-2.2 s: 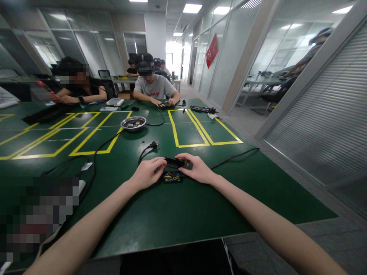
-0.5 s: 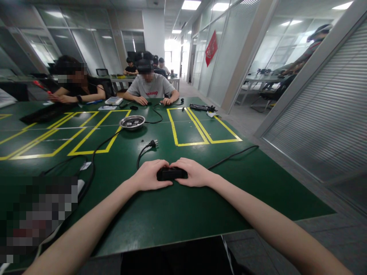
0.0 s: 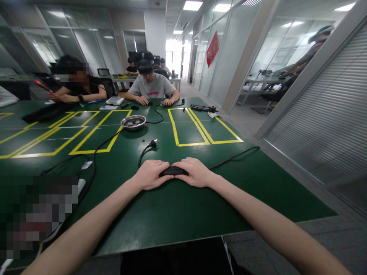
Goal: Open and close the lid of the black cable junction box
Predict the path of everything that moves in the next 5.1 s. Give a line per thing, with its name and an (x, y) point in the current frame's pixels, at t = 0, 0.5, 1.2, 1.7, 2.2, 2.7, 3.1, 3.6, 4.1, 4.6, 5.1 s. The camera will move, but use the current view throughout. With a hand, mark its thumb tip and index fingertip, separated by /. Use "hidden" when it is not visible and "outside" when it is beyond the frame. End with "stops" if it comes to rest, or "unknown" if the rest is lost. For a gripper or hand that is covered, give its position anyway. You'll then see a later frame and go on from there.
black junction box lid: (173, 170) (172, 170) (175, 171) (175, 169) (174, 169) (182, 156) (227, 132) (227, 140) (231, 138) (228, 142) (231, 143)
black junction box base: (173, 173) (172, 175) (175, 175) (175, 173) (175, 173) (182, 160) (226, 136) (226, 142) (225, 146) (225, 146) (217, 144)
circuit board with black power cable: (173, 172) (172, 172) (175, 173) (175, 170) (175, 171) (182, 158) (227, 134) (227, 141) (228, 142) (228, 144) (224, 142)
left hand: (174, 176)/(166, 174) (177, 179)/(170, 169) (177, 178)/(169, 172) (175, 175)/(169, 172) (174, 175)/(171, 171) (167, 166)/(169, 157) (166, 168)/(171, 161) (168, 170)/(173, 160) (168, 172)/(173, 167) (169, 173)/(172, 171) (169, 173)/(172, 171)
right hand: (174, 177)/(171, 169) (175, 176)/(170, 169) (180, 180)/(174, 172) (175, 177)/(176, 172) (176, 177)/(175, 169) (183, 162)/(177, 150) (221, 136)/(228, 129) (223, 142)/(229, 140) (235, 139)/(234, 140) (227, 136)/(235, 134) (218, 145)/(221, 141)

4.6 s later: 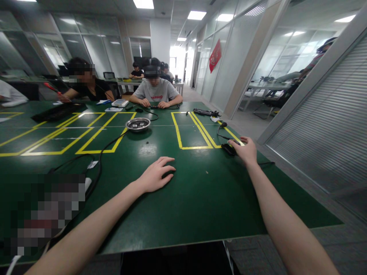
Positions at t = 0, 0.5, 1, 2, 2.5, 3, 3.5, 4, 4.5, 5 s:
black junction box lid: (231, 147) (235, 147) (239, 148) (174, 162) (175, 162) (170, 160) (172, 162) (170, 159) (166, 159) (166, 159)
black junction box base: (228, 150) (220, 148) (198, 160) (167, 175) (164, 181) (170, 186) (170, 181) (171, 178) (167, 179) (167, 179)
circuit board with black power cable: (231, 148) (227, 146) (218, 146) (180, 173) (180, 176) (171, 172) (167, 170) (168, 169) (167, 166) (165, 167)
left hand: (172, 175)/(175, 173) (172, 175)/(175, 174) (172, 175)/(175, 174) (172, 178)/(179, 167) (162, 179)/(173, 169) (172, 183)/(173, 165) (171, 174)/(171, 168) (171, 173)/(171, 165) (159, 157)/(154, 165) (157, 157)/(150, 168)
right hand: (230, 141)/(238, 139) (221, 149)/(224, 145) (208, 145)/(209, 144) (179, 178)/(175, 171) (189, 180)/(181, 164) (186, 169)/(192, 170) (183, 170)/(188, 171) (182, 167)/(181, 169) stops

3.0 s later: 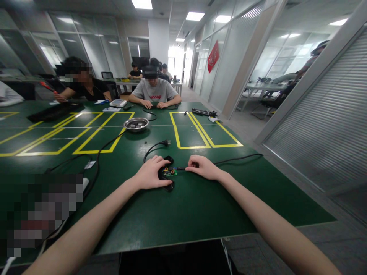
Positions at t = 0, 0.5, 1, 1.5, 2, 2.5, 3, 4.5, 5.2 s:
black junction box base: (168, 186) (168, 180) (169, 178) (166, 179) stops
circuit board with black power cable: (170, 172) (165, 170) (166, 169) (165, 165) (164, 167) (165, 173) (165, 176) stops
left hand: (171, 183)/(171, 165) (170, 174)/(169, 168) (170, 173)/(169, 164) (157, 157)/(152, 165) (156, 157)/(148, 168) (155, 162)/(145, 172) (154, 167)/(145, 173) (154, 171)/(146, 178) (158, 168)/(152, 177)
right hand: (184, 169)/(191, 170) (181, 170)/(186, 170) (180, 167)/(180, 169) (181, 164)/(179, 166) (181, 165)/(179, 166) (182, 169)/(182, 171) (182, 172)/(182, 173) (180, 175)/(183, 177) (177, 179)/(176, 178)

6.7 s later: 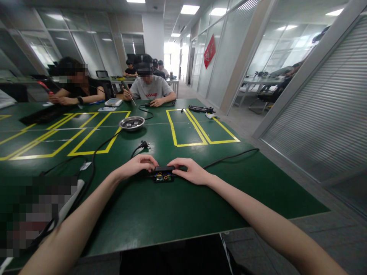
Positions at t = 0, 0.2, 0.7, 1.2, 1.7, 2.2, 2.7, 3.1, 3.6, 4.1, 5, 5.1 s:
black junction box lid: (164, 169) (161, 173) (162, 174) (162, 175) (169, 172) (170, 175) (172, 171) (174, 169) (170, 172) (221, 134) (231, 139) (233, 139)
black junction box base: (164, 180) (163, 181) (162, 180) (162, 181) (169, 177) (171, 179) (172, 175) (174, 174) (171, 176) (221, 137) (230, 142) (227, 144)
circuit board with black power cable: (164, 177) (163, 178) (162, 178) (162, 178) (169, 174) (171, 177) (172, 173) (174, 171) (170, 173) (221, 135) (231, 140) (228, 140)
left hand: (155, 169)/(157, 168) (158, 169)/(157, 168) (160, 172)/(157, 172) (164, 175)/(161, 173) (170, 177)/(162, 174) (172, 187)/(159, 178) (171, 179)/(164, 174) (170, 177)/(168, 172) (173, 177)/(166, 176) (170, 177)/(177, 168) (171, 177)/(176, 171) (171, 177)/(176, 171)
right hand: (172, 172)/(166, 168) (170, 178)/(165, 175) (169, 180)/(164, 174) (170, 184)/(166, 178) (169, 179)/(164, 170) (172, 185)/(172, 178) (173, 180)/(173, 174) (174, 178)/(174, 172) (174, 183)/(164, 168) (215, 136)/(219, 132) (227, 140)/(233, 142) (229, 138)/(234, 140)

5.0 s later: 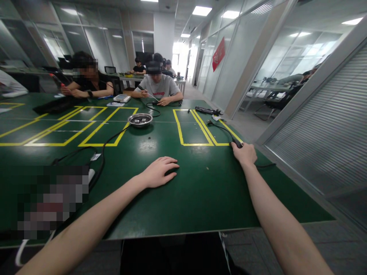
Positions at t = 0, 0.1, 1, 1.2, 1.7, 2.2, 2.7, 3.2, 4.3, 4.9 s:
black junction box lid: (237, 142) (238, 142) hidden hidden hidden hidden (172, 170) (175, 158) (176, 156) (174, 154)
black junction box base: (236, 145) (233, 147) (230, 147) (230, 148) (230, 149) (190, 162) (181, 183) (179, 183) (176, 178) (174, 179)
circuit board with black power cable: (236, 144) (234, 144) (234, 144) (234, 145) (235, 144) (194, 157) (181, 170) (182, 168) (171, 167) (171, 166)
left hand: (176, 174)/(180, 169) (176, 174)/(180, 169) (176, 174)/(181, 170) (176, 174)/(180, 170) (176, 174)/(180, 170) (177, 172)/(181, 162) (179, 186)/(177, 173) (175, 176)/(174, 160) (167, 176)/(176, 162) (170, 175)/(175, 159)
right hand: (232, 143)/(238, 146) (235, 141)/(240, 143) (227, 145)/(232, 146) (227, 146)/(232, 145) (231, 146)/(234, 145) (193, 161)/(191, 156) (181, 172)/(178, 169) (186, 170)/(180, 165) (183, 166)/(185, 167) (183, 165)/(185, 166)

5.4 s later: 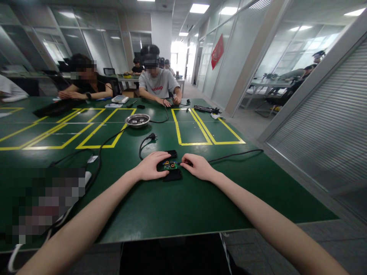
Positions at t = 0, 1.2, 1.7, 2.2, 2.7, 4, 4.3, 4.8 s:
circuit board with black power cable: (170, 166) (170, 164) (170, 163) (170, 172) (171, 175) (171, 167) stops
left hand: (168, 173)/(173, 157) (169, 172)/(173, 157) (161, 155)/(156, 161) (162, 160)/(150, 167) (164, 165)/(154, 171) (163, 156)/(159, 162) (161, 155)/(160, 155) (162, 159)/(165, 153)
right hand: (181, 164)/(183, 165) (181, 163)/(183, 164) (181, 162)/(183, 164) (182, 168)/(185, 171) (181, 172)/(181, 175) (178, 162)/(181, 166) (179, 162)/(176, 158) (181, 162)/(179, 161)

